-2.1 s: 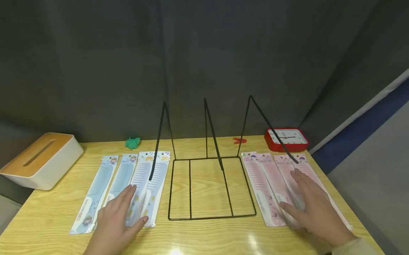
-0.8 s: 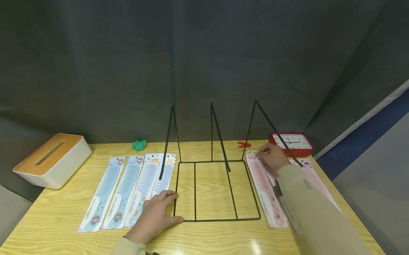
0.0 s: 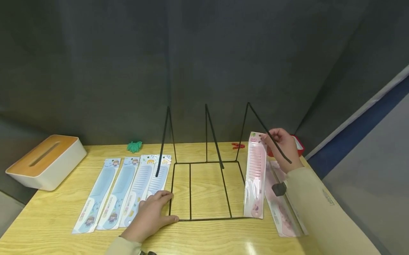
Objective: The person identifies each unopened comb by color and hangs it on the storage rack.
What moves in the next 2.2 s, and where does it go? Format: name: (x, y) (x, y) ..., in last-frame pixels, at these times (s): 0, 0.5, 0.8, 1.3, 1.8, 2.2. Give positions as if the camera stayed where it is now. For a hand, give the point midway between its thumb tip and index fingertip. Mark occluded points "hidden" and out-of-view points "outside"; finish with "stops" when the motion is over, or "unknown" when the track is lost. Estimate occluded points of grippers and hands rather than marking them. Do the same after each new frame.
packaged pink wide-tooth comb: (256, 175) (231, 210) (222, 208) (218, 205) (209, 170) (206, 142)
right hand: (268, 135) (242, 170) (236, 166) (231, 165) (221, 133) (216, 108)

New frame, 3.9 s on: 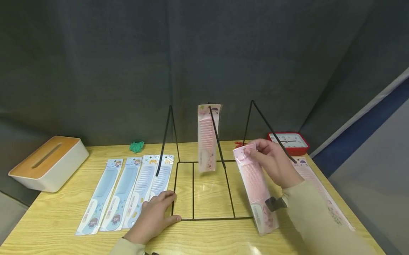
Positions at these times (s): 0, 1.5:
packaged pink fine-tooth comb: (256, 189) (209, 144)
right hand: (250, 151) (219, 116)

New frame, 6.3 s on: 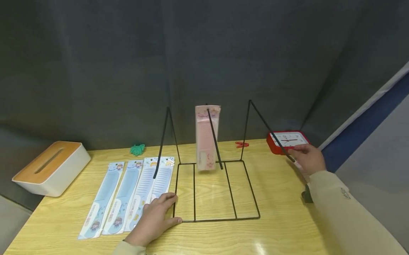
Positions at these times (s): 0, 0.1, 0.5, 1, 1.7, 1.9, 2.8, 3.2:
packaged pink wide-tooth comb: (303, 174) (303, 174) (307, 181) (304, 186) (258, 193) (248, 199) (223, 185) (209, 150)
right hand: (294, 149) (301, 152) (305, 163) (297, 152) (251, 155) (244, 160) (229, 143) (221, 116)

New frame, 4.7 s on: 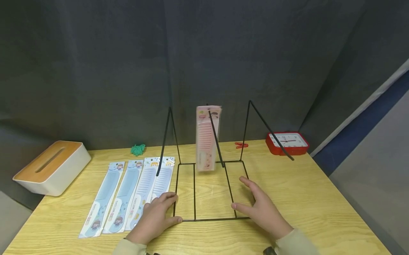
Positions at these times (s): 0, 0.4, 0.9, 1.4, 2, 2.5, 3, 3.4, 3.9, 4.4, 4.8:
packaged blue wide-tooth comb: (160, 188) (160, 188) (160, 188) (160, 188) (162, 195) (163, 196) (164, 213) (159, 231) (166, 217) (175, 163) (179, 147)
left hand: (188, 204) (188, 204) (187, 202) (177, 162) (175, 161) (174, 157) (170, 168) (160, 181) (164, 166) (172, 124) (175, 111)
right hand: (240, 186) (251, 192) (251, 199) stops

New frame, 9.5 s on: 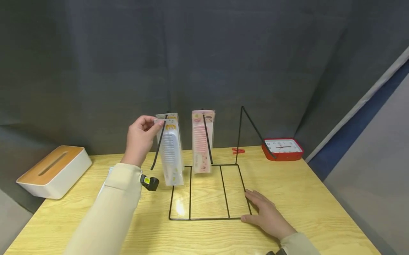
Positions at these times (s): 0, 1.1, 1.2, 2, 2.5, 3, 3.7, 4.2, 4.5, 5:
packaged blue wide-tooth comb: (171, 152) (171, 144) (171, 144) (171, 144) (171, 144) (171, 144) (171, 144) (171, 144) hidden hidden
packaged blue fine-tooth comb: (129, 197) (129, 197) (129, 197) (135, 210) (147, 210) (159, 201) (163, 192) (168, 170) (170, 159) (167, 148)
left hand: (168, 123) (144, 168) (144, 171) (148, 173) (152, 178) (158, 168) (162, 160) (168, 137) (169, 129) (169, 120)

